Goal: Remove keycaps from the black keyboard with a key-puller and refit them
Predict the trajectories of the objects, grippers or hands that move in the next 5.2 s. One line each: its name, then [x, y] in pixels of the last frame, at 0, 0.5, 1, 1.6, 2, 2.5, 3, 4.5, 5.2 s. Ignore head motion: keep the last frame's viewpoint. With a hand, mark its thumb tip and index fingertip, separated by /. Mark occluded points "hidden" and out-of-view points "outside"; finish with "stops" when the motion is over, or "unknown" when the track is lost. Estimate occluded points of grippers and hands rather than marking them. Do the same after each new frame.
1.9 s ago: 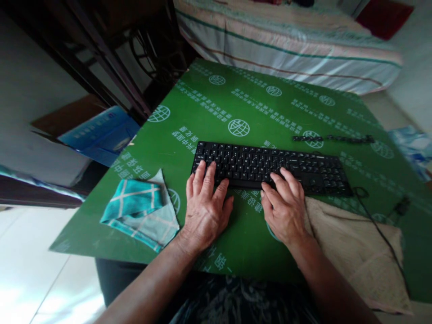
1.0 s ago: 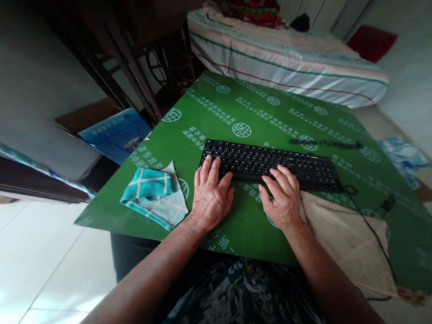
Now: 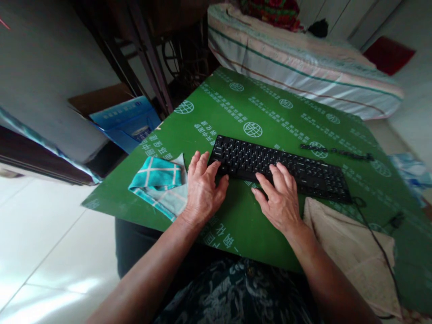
left hand: [225, 176]/[221, 164] [225, 177]/[221, 165] [226, 177]/[222, 165] [223, 176]/[221, 163] [221, 174]/[217, 163] [218, 175]/[217, 162] [238, 183]/[239, 168] [253, 188]/[255, 168] [251, 188]/[255, 169]
right hand: [255, 189]/[257, 176] [254, 187]/[255, 175] [254, 185]/[256, 171] [253, 180]/[252, 170] [261, 177]/[262, 167] [265, 178]/[264, 168] [271, 177]/[268, 173] [260, 186]/[261, 169] [264, 185]/[265, 171]

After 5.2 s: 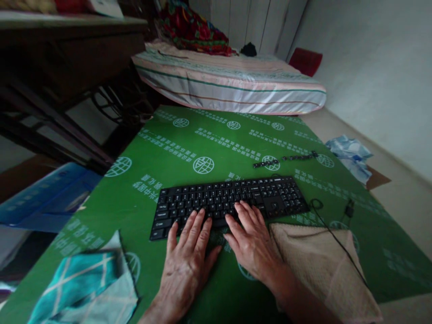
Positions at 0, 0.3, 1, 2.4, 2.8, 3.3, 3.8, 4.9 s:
left hand: [215, 244]/[213, 221] [202, 236]/[203, 223] [198, 230]/[201, 226] [205, 229]/[205, 225] [205, 231]/[206, 225] [207, 231]/[206, 224] [206, 232]/[203, 226] [204, 239]/[208, 225]
right hand: [227, 234]/[226, 217] [234, 226]/[228, 220] [234, 223]/[230, 224] [240, 226]/[237, 223] [239, 228]/[237, 223] [241, 228]/[239, 225] [240, 227]/[238, 224] [237, 232]/[230, 222]

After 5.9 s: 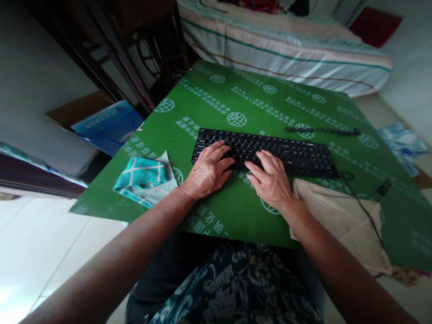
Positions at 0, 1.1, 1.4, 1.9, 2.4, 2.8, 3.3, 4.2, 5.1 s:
left hand: [230, 171]/[234, 162] [206, 152]/[208, 149] [204, 151]/[206, 148] [200, 149]/[203, 147] [201, 150]/[204, 148] [200, 150]/[203, 148] [201, 150]/[203, 148] [200, 147]/[200, 147] [199, 146]/[197, 144]
right hand: [250, 175]/[245, 164] [247, 177]/[243, 166] [245, 176]/[241, 164] [241, 176]/[237, 165] [236, 176]/[232, 165] [236, 176]/[232, 164] [242, 175]/[240, 166] [286, 164]/[282, 156] [307, 146]/[300, 144]

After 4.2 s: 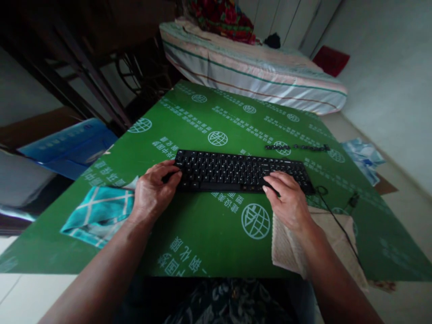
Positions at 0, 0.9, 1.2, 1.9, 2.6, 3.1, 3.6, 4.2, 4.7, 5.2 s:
black keycap: [267, 148] [267, 148] [267, 148] [264, 146] [244, 187] [245, 187] [245, 188] [245, 182] [246, 183] [236, 174]
left hand: [179, 174]/[180, 172] [177, 173]/[176, 170] [178, 174]/[177, 170] [179, 173]/[178, 171] [181, 173]/[181, 170] [182, 176]/[182, 171] [214, 193]/[219, 185] [241, 183]/[246, 186] [246, 183]/[246, 185] [234, 175]/[237, 179]
right hand: [267, 187]/[263, 179] [285, 168]/[279, 165] [274, 151]/[270, 151] [265, 149]/[264, 150] [245, 190]/[244, 188] [246, 189]/[245, 187] [246, 188]/[244, 189] [247, 181]/[246, 186] [250, 187]/[243, 184] [251, 188]/[246, 185]

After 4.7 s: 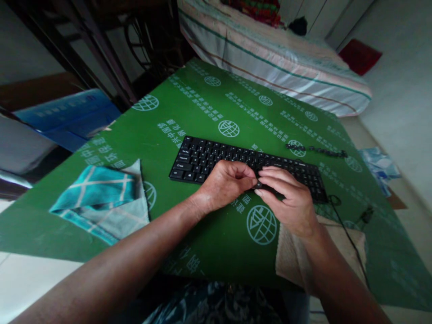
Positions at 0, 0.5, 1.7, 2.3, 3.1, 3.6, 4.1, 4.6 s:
black keycap: [258, 183] [247, 171] [255, 187] stops
left hand: [258, 183]/[258, 186] [246, 172]/[248, 177] [252, 188]/[254, 188] [252, 189]/[253, 188] [250, 191]/[255, 188] [250, 191]/[256, 188] [250, 193]/[256, 190] [244, 193]/[253, 184]
right hand: [261, 188]/[255, 183] [261, 188]/[257, 185] [259, 188]/[254, 184] [259, 187]/[254, 184] [260, 187]/[253, 185] [259, 188]/[253, 184] [256, 197]/[253, 184] [275, 187]/[269, 176]

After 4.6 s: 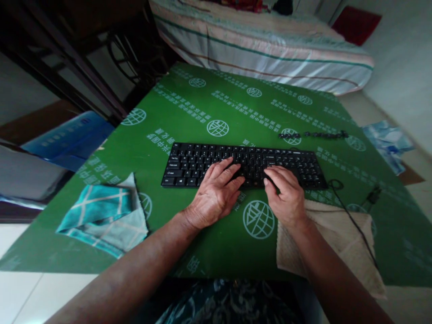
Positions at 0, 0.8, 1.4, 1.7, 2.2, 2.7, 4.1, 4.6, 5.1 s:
left hand: [238, 192]/[245, 181] [238, 190]/[244, 178] [238, 194]/[244, 180] [239, 194]/[246, 181] [240, 193]/[246, 182] [219, 176]/[220, 166] [203, 164]/[206, 161] [206, 166]/[209, 163] [215, 170]/[218, 167]
right hand: [268, 181]/[261, 171] [272, 177]/[264, 173] [273, 178]/[266, 175] [273, 177]/[266, 174] [273, 177]/[265, 176] [267, 182]/[262, 178] [240, 197]/[236, 185] [246, 193]/[244, 183] [236, 193]/[235, 180]

